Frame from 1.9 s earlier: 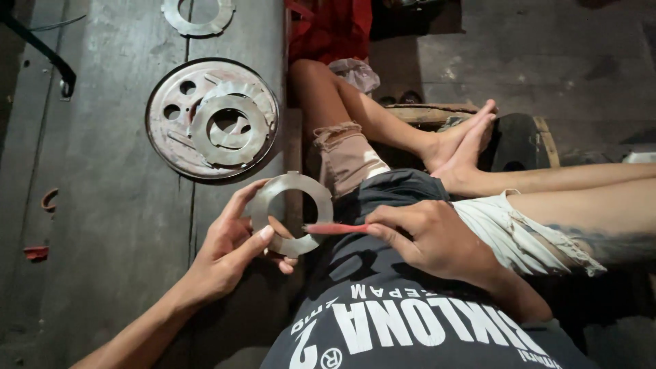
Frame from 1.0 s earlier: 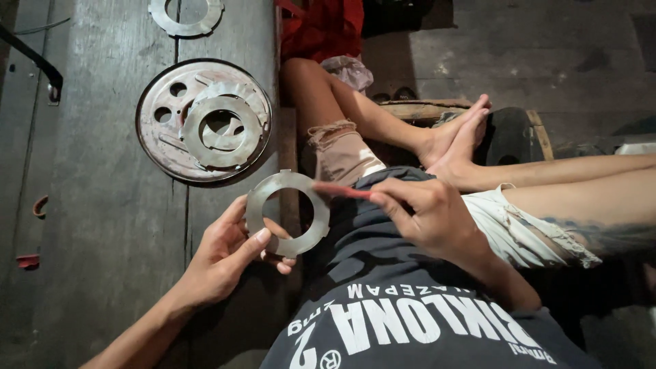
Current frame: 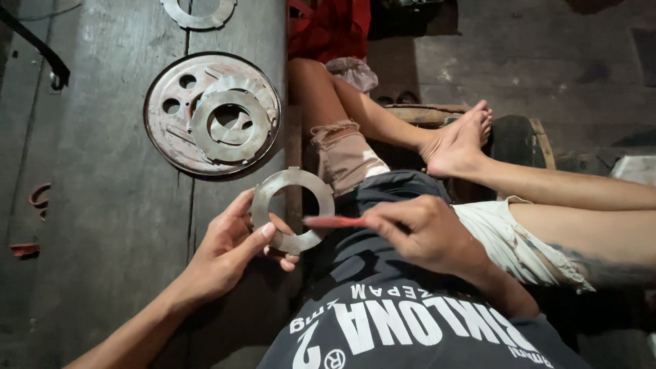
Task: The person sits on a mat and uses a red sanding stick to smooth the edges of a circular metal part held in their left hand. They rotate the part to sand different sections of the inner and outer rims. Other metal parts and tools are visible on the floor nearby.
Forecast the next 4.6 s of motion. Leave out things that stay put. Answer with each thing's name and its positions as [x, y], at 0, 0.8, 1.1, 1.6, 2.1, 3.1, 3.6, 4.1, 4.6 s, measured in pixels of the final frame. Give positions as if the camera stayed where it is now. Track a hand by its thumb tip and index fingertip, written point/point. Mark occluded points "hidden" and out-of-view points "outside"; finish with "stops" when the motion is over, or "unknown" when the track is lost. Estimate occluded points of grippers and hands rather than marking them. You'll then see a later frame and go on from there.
red brush-like sanding stick: [354, 221] [384, 185] [354, 210] [366, 195] [365, 198] [361, 187] [368, 196] [357, 206] [363, 185]
left hand: [269, 230]/[282, 190] [267, 232]/[281, 193] [267, 233]/[281, 195] [266, 231]/[281, 193] [268, 232]/[279, 191] [269, 234]/[283, 206] stops
right hand: [372, 223]/[364, 224] [402, 194]/[396, 184] [372, 214]/[364, 211] [381, 198]/[371, 194] [379, 198]/[375, 203] [371, 185]/[369, 183] [379, 190]/[375, 203] [363, 201]/[366, 206] [369, 184]/[366, 188]

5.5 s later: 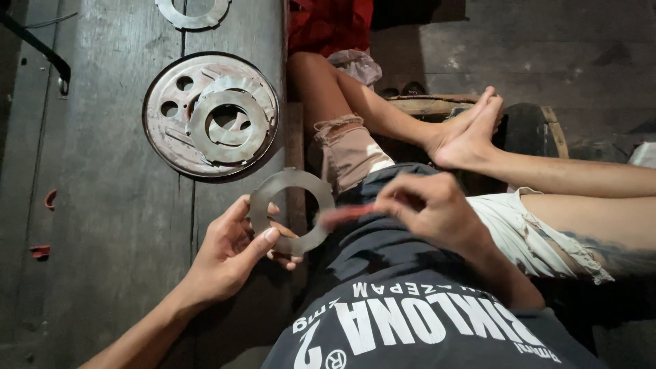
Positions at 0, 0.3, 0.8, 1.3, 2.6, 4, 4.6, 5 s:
flat metal ring with tabs: [292, 211] [292, 210] [299, 221] [301, 251] [292, 225] [293, 210] [294, 213] [311, 220]
red brush-like sanding stick: [364, 210] [364, 202] [352, 230] [342, 210] [359, 217] [310, 211] [324, 194] [365, 199]
left hand: [276, 234]/[278, 218] [274, 235]/[276, 223] [270, 227]/[288, 230] [274, 229]/[284, 259] [257, 215]/[275, 230] [271, 235]/[273, 185] [270, 236]/[278, 189] [282, 245]/[283, 207]
right hand: [380, 210]/[381, 206] [381, 204]/[380, 197] [368, 225]/[371, 225] [357, 204]/[355, 206] [375, 215]/[369, 218] [326, 217]/[319, 216] [343, 197]/[339, 200] [355, 226]/[355, 191]

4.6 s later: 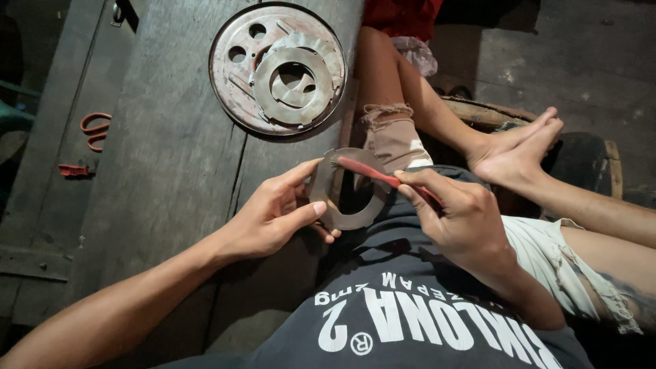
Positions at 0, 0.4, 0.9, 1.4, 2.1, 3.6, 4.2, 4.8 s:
flat metal ring with tabs: [350, 189] [364, 200] [348, 189] [344, 178] [344, 181] [338, 189] stops
red brush-like sanding stick: [384, 177] [422, 193] [362, 235] [406, 177] [400, 198] [410, 187] [399, 199] [405, 190]
left hand: [321, 205]/[339, 161] [331, 217]/[344, 180] [330, 220]/[352, 181] [324, 210]/[333, 146] [319, 206]/[335, 153] [312, 207]/[329, 156] [318, 214]/[335, 157] [314, 212]/[334, 157]
right hand: [403, 184]/[399, 187] [403, 217]/[413, 182] [384, 216]/[367, 204] [426, 194]/[421, 177] [416, 214]/[413, 198] [427, 200]/[422, 192] [412, 211]/[406, 200] [418, 202]/[410, 191]

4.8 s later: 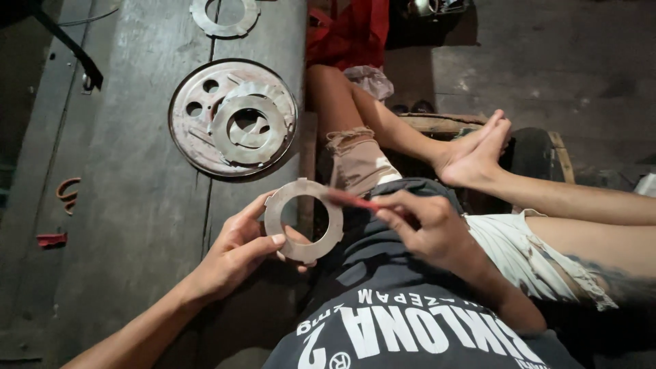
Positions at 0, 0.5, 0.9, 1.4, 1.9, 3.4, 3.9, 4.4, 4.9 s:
flat metal ring with tabs: [303, 220] [303, 218] [302, 220] [303, 222] [305, 220] [298, 137] [261, 93] [228, 93] [197, 107]
red brush-like sanding stick: [367, 205] [372, 203] [360, 225] [363, 216] [350, 208] [282, 91] [256, 45] [240, 33] [234, 48]
left hand: [283, 241]/[294, 187] [285, 239]/[295, 186] [283, 238]/[294, 185] [279, 247]/[299, 196] [282, 248]/[298, 194] [147, 263]/[129, 251] [185, 200]/[165, 190] [210, 179]/[186, 175] [141, 65]/[216, 73]
right hand: [380, 214]/[371, 205] [384, 211]/[373, 202] [375, 233]/[366, 224] [379, 227]/[373, 217] [361, 243]/[359, 217] [301, 106]/[313, 111] [259, 63]/[281, 69] [229, 59]/[249, 70] [224, 73]/[230, 103]

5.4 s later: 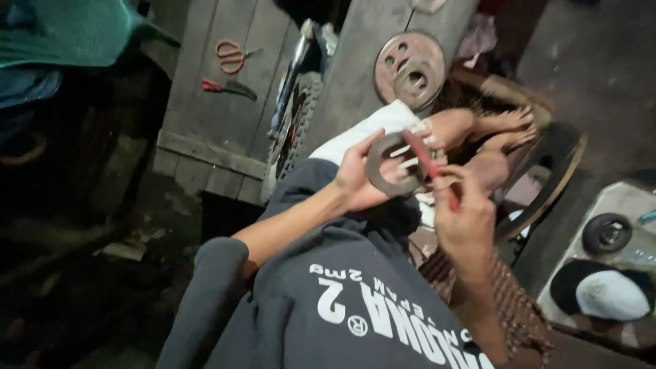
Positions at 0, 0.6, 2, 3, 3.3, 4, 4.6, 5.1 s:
flat metal ring with tabs: [396, 164] [388, 172] [380, 162] [395, 159] [390, 149] [394, 156] [400, 153] [407, 143]
red brush-like sanding stick: [429, 167] [403, 173] [387, 179] [399, 169] [399, 159] [422, 160] [432, 156] [433, 152]
left hand: [384, 124]/[424, 129] [388, 136]/[421, 153] [387, 127]/[414, 154] [399, 139]/[433, 151] [391, 126]/[427, 138] [396, 133]/[425, 142] [397, 118]/[431, 135] [401, 97]/[443, 141]
right hand: [436, 181]/[440, 170] [406, 184]/[404, 179] [393, 196]/[392, 187] [406, 180]/[405, 172] [405, 170]/[401, 157] [425, 179]/[424, 163] [435, 173]/[433, 159] [434, 172]/[439, 155]

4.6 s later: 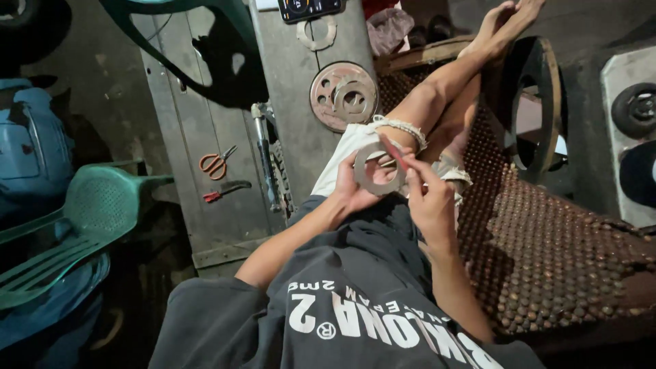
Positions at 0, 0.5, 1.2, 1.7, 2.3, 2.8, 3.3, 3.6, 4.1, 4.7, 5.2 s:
flat metal ring with tabs: [379, 168] [373, 162] [412, 174] [372, 170] [370, 161] [367, 159] [370, 154] stops
red brush-like sanding stick: [399, 159] [395, 156] [425, 173] [381, 166] [367, 171] [390, 160] [398, 161] [402, 160] [402, 159] [395, 179] [399, 167]
left hand: [360, 145]/[393, 141] [346, 133]/[399, 143] [390, 139]/[432, 136] [363, 147]/[395, 143] [350, 141]/[393, 138] [350, 136]/[387, 135] [346, 127]/[389, 133] stops
right hand: [410, 170]/[401, 160] [407, 170]/[402, 155] [441, 184]/[431, 172] [391, 176]/[383, 166] [372, 181]/[367, 175] [399, 169]/[392, 160] [408, 173]/[399, 162] [408, 171]/[403, 162] [412, 170]/[403, 161] [405, 191]/[398, 182] [413, 184]/[405, 174]

